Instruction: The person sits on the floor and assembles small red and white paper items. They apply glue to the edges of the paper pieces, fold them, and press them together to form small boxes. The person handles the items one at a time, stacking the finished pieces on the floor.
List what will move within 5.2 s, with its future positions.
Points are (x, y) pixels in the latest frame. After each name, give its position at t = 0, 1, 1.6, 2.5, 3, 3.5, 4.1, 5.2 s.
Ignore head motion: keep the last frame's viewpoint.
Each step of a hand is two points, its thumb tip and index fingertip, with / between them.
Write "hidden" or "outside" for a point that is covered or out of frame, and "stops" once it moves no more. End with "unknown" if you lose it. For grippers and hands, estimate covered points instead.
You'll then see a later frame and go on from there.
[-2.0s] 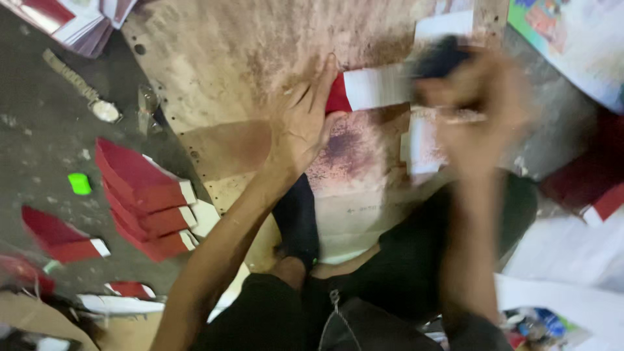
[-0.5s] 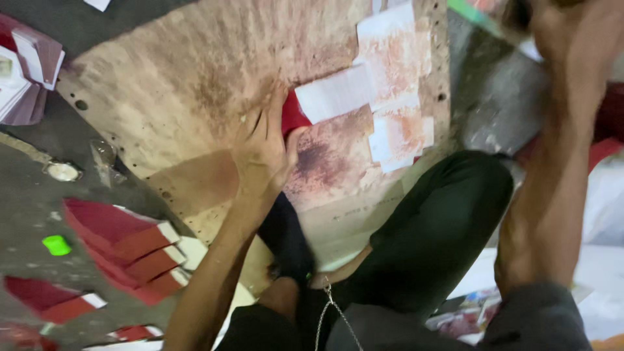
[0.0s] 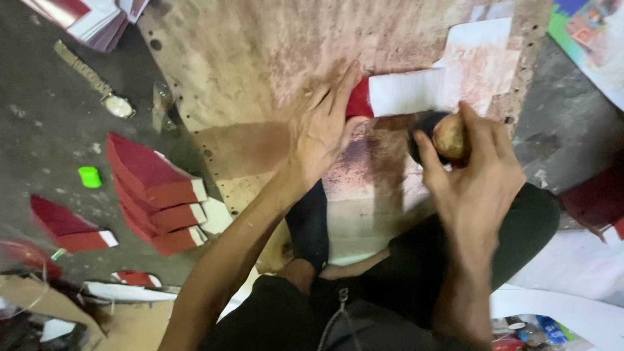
round dark glue applicator with wooden knob: (441, 138) (455, 98) (419, 92) (448, 77) (430, 93) (411, 101) hidden hidden
stack of red and white paper pieces: (417, 91) (417, 91) (417, 91) (417, 91) (417, 91) (417, 91) (391, 131) (398, 125)
stack of red and white paper pieces: (371, 98) (371, 98) (371, 98) (371, 98) (371, 98) (371, 98) (356, 109) (221, 112)
left hand: (364, 122)/(345, 66) (376, 139)/(366, 92) (362, 145)/(370, 109) (350, 122)/(369, 82) (353, 125)/(341, 109) (354, 129)/(340, 117) (330, 121)/(338, 84) (374, 119)/(383, 100)
right hand: (413, 120)/(452, 85) (466, 130)/(487, 93) (411, 113)/(447, 81) (433, 68)/(474, 37) (418, 99)/(456, 78) (424, 107)/(446, 89) (363, 157)/(453, 94) (564, 183)/(591, 182)

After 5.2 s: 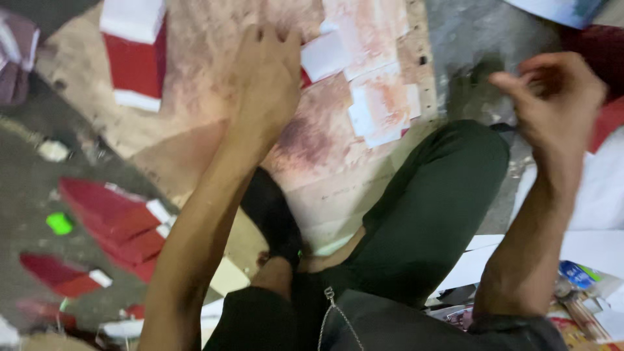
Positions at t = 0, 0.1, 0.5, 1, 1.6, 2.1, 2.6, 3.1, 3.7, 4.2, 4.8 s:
stack of red and white paper pieces: (314, 61) (308, 82) (268, 188) (257, 166) (258, 134) (262, 158) (258, 149) (256, 150) (260, 150) (253, 146) (252, 146)
left hand: (293, 63)/(295, 41) (291, 101)/(294, 68) (277, 205)/(275, 174) (263, 179)/(258, 163) (245, 136)/(250, 111) (260, 170)/(260, 143) (268, 175)/(258, 146) (273, 173)/(261, 146) stops
right hand: (498, 86)/(527, 79) (523, 107)/(528, 100) (299, 189)/(297, 170) (278, 174)/(288, 169) (287, 152)/(292, 153) (280, 111)/(296, 107) (285, 128)/(291, 111) (281, 133)/(285, 117) (283, 129)/(288, 117) (276, 133)/(280, 122) (274, 133)/(278, 120)

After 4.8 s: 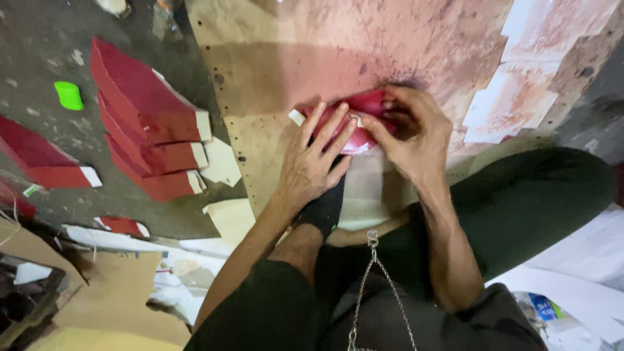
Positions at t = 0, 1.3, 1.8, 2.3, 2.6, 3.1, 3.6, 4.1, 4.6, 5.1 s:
stack of red and white paper pieces: (357, 121) (353, 116) (353, 117) (349, 124) (348, 113) (349, 117) (346, 123) (343, 117) (340, 110) (334, 113)
left hand: (349, 156)/(354, 122) (350, 153)/(344, 111) (349, 155)/(343, 116) (350, 156)/(338, 116) (350, 156)/(337, 118) (349, 154)/(337, 117) (348, 155)/(333, 117) (348, 152)/(337, 116) (344, 158)/(328, 119) (338, 149)/(328, 117)
right hand: (381, 112)/(392, 98) (370, 108)/(388, 89) (376, 107)/(387, 95) (375, 106)/(386, 92) (362, 112)/(378, 92) (368, 108)/(380, 92) (368, 102)/(380, 88) (360, 105)/(373, 87) (354, 118)/(369, 96) (343, 113)/(356, 91)

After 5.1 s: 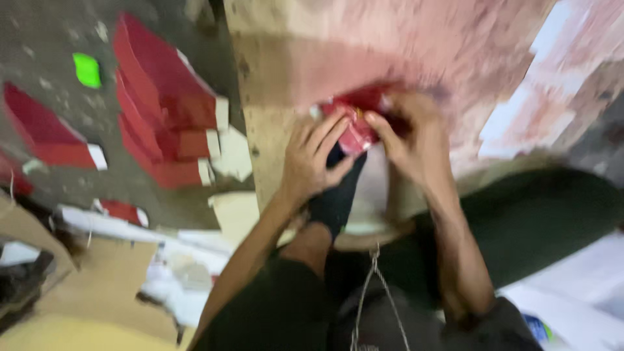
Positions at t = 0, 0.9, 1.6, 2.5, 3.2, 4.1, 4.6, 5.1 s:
left hand: (354, 154)/(350, 122) (354, 150)/(347, 116) (354, 151)/(341, 116) (353, 151)/(341, 116) (345, 154)/(339, 122) (348, 145)/(337, 114) (348, 146)/(336, 118) (351, 140)/(338, 112)
right hand: (367, 120)/(383, 100) (376, 113)/(389, 97) (370, 114)/(383, 94) (368, 113)/(378, 95) (367, 118)/(381, 99) (366, 108)/(378, 88) (366, 107)/(375, 93) (367, 103)/(376, 85)

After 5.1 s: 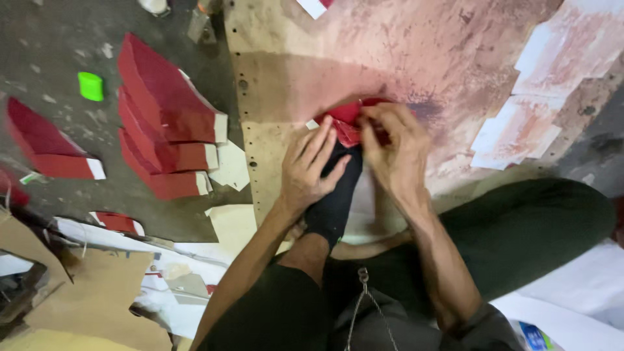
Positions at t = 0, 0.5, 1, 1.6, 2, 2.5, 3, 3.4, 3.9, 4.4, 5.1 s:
stack of red and white paper pieces: (346, 121) (345, 120) (364, 113) (384, 131) stops
stack of red and white paper pieces: (315, 7) (315, 7) (315, 7) outside outside (348, 164) (356, 160) (367, 157) (371, 129) (368, 147) (361, 150)
left hand: (346, 149)/(333, 123) (340, 148)/(324, 122) (367, 164)/(375, 119) outside outside (337, 167)/(332, 131) (334, 165)/(336, 140) (338, 157)/(357, 131) (341, 128)/(358, 105) (338, 165)/(359, 142) (347, 175)/(352, 143)
right hand: (361, 114)/(368, 96) (359, 117)/(368, 99) (385, 128)/(391, 106) outside outside (359, 165)/(368, 160) (357, 154)/(366, 161) (361, 154)/(369, 155) (378, 170)/(383, 144) (415, 142)/(424, 120) (389, 139)/(402, 124)

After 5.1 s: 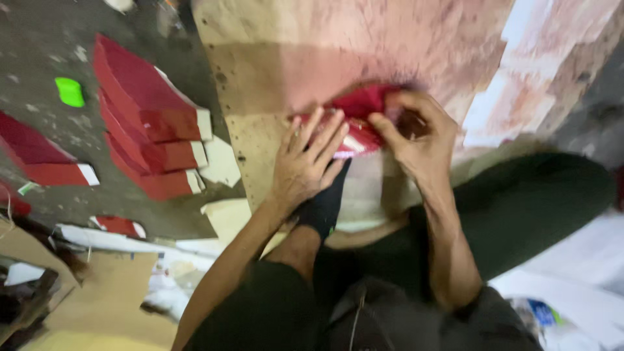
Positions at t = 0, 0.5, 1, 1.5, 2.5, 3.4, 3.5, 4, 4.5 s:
stack of red and white paper pieces: (353, 128) (351, 122) (350, 131) (345, 120) (343, 123) (340, 109) (342, 122) (337, 117) (335, 116)
left hand: (342, 155)/(345, 121) (344, 155)/(343, 122) (346, 155)/(342, 122) (346, 157)/(342, 122) (346, 155)/(333, 116) (332, 145)/(331, 113) (332, 146)/(330, 115) (334, 145)/(331, 113) (333, 153)/(331, 124)
right hand: (382, 114)/(395, 97) (381, 111)/(395, 97) (374, 115)/(387, 102) (371, 111)/(384, 95) (372, 108)/(383, 98) (363, 98)/(376, 81) (357, 103)/(372, 86) (357, 111)/(370, 87) (352, 118)/(364, 101)

